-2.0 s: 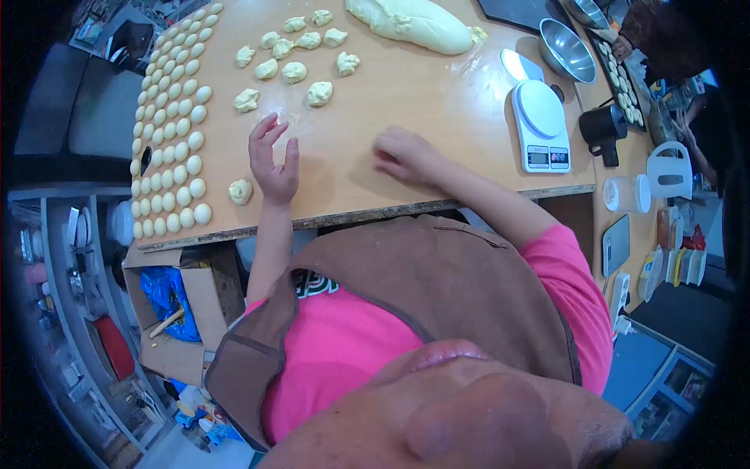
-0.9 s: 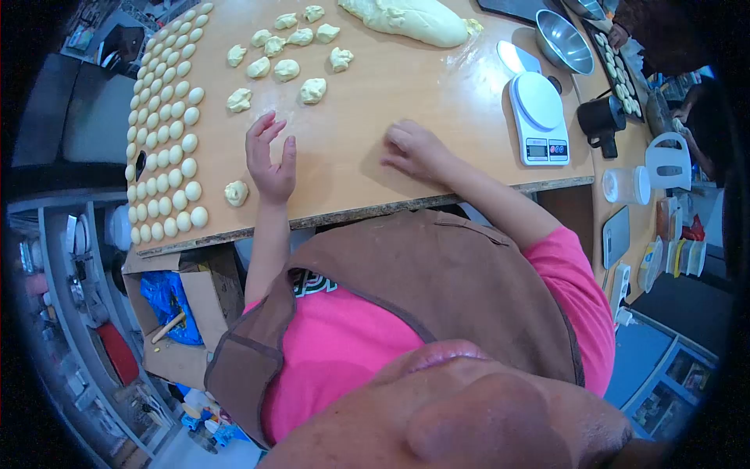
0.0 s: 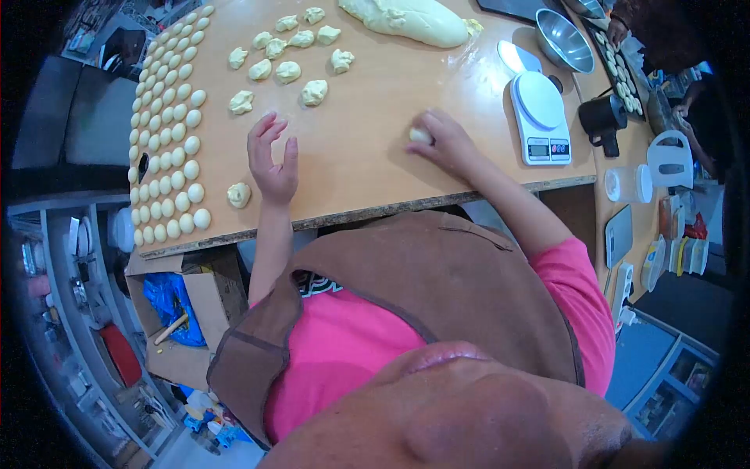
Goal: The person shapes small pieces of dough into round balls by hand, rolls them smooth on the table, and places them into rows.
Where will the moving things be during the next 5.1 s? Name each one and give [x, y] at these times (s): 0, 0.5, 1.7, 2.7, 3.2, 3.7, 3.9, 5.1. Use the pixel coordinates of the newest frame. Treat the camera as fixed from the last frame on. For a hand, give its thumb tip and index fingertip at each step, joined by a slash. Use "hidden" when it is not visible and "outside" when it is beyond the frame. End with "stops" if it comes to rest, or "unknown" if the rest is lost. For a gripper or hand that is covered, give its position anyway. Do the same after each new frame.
small dough ball: [420, 136] [402, 136] [359, 159] [344, 168] [214, 81] hidden hidden [199, 79]
left hand: [292, 135]/[283, 120] [302, 136]/[294, 121] [333, 157]/[361, 136] [345, 175]/[345, 141] [219, 81]/[205, 67] [211, 60]/[202, 47] [240, 50]/[237, 37] [250, 157]/[212, 156]
right hand: [410, 147]/[416, 124] [384, 149]/[388, 123] [389, 176]/[386, 158] [368, 168]/[360, 168] [403, 149]/[405, 124] [413, 130]/[427, 103] [413, 130]/[428, 103] [356, 139]/[342, 101]

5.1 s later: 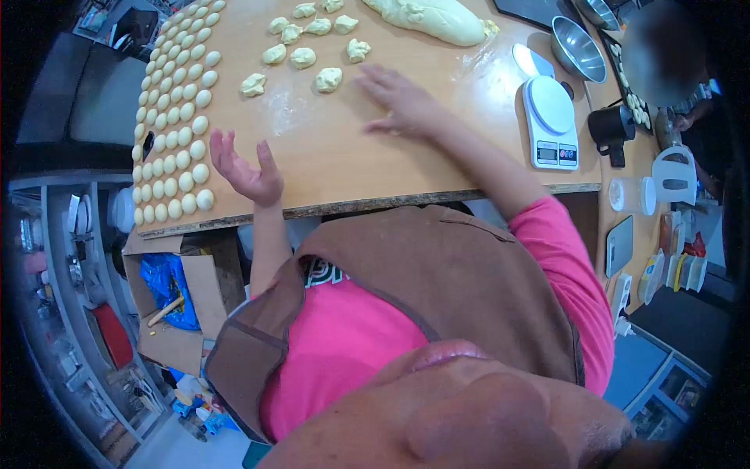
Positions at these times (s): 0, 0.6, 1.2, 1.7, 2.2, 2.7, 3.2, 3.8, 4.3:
small dough piece: hidden [409, 146] hidden hidden hidden [378, 117] [400, 135] [400, 135] hidden
left hand: [261, 138]/[222, 133] [254, 140]/[225, 132] [268, 134]/[243, 121] [263, 135]/[237, 121] [260, 136]/[231, 123] [272, 134]/[245, 117] [274, 134]/[249, 115] stops
right hand: [368, 129]/[357, 90] [405, 184]/[402, 172] [372, 128]/[375, 113] [376, 178]/[372, 165] [400, 151]/[403, 141] [377, 129]/[383, 119] [450, 54]/[494, 39] [397, 115]/[384, 105] [375, 190]/[362, 160]

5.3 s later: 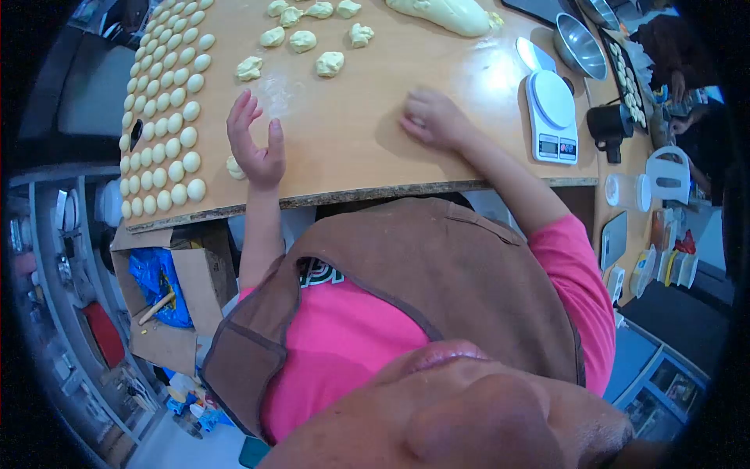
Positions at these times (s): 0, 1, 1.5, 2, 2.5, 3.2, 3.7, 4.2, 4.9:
small dough piece: hidden [410, 124] [414, 125] [419, 126] [423, 128] [426, 136] [414, 125] [411, 134] [392, 135]
left hand: [275, 115]/[252, 95] [272, 117]/[249, 97] [281, 115]/[261, 93] [277, 118]/[257, 97] [279, 116]/[257, 95] [281, 119]/[260, 98] [289, 117]/[271, 95] [297, 119]/[282, 96] [371, 131]/[397, 112]
right hand: [399, 122]/[407, 112] [397, 144]/[406, 132] [390, 124]/[403, 112] [393, 148]/[402, 132] [407, 134]/[416, 116] [416, 149]/[421, 123] [396, 138]/[403, 114] [393, 148]/[398, 118] [409, 158]/[418, 146]

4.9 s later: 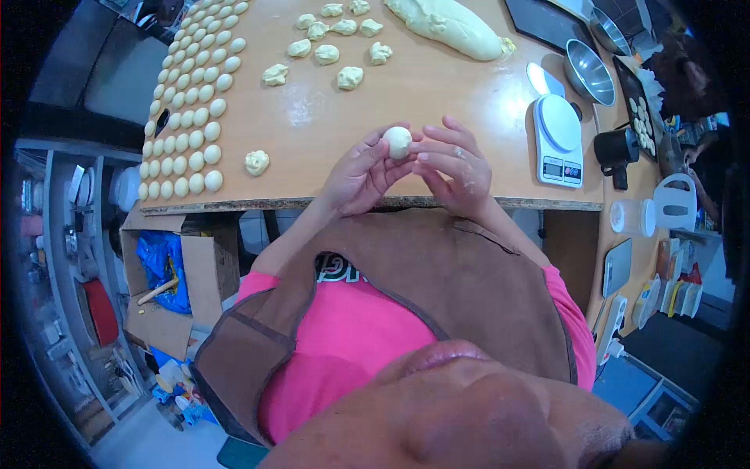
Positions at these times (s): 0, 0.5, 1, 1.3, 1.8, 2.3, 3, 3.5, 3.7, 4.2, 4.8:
small dough piece: [397, 142] [401, 139] [398, 138] [392, 128] [249, 19] [247, 22] stops
small dough piece: [306, 21] [306, 21] [306, 21] [306, 21] [306, 21] [306, 21] [369, 21] [423, 126] [432, 130] [429, 130] [426, 131]
left hand: [378, 136]/[404, 122] [385, 135]/[400, 114] [394, 142]/[401, 114] [381, 132]/[384, 101] [253, 16]/[247, 3] [268, 10]/outside [371, 22]/[376, 15] [415, 158]/[422, 120] [422, 139]/[432, 86] [335, 76]/[303, 45] [312, 71]/[285, 45]
right hand: [410, 163]/[418, 150] [424, 143]/[419, 136] [417, 142]/[419, 129] [405, 132]/[404, 120] [422, 80]/[446, 51] [413, 81]/[434, 50] [419, 78]/[441, 50] [444, 62]/[453, 49] [452, 61]/[455, 51] [389, 135]/[378, 107] [418, 175]/[405, 161]

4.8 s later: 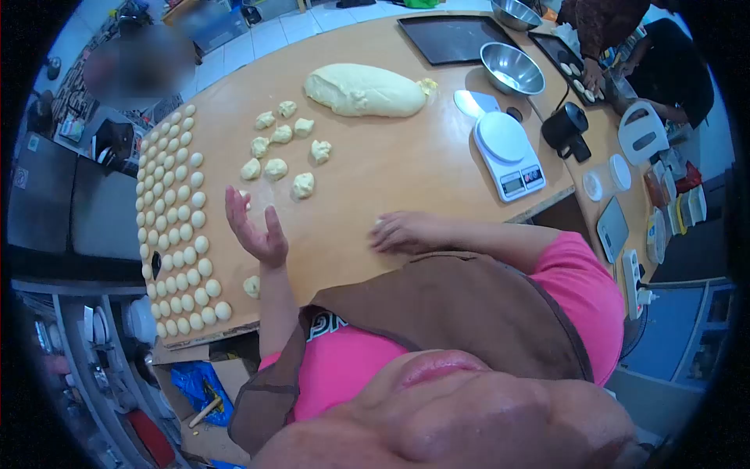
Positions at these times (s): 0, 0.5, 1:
small dough piece: [380, 224] [381, 220] [379, 205]
right hand: [392, 253]/[377, 245] [393, 243]/[390, 230] [385, 217]/[392, 209]

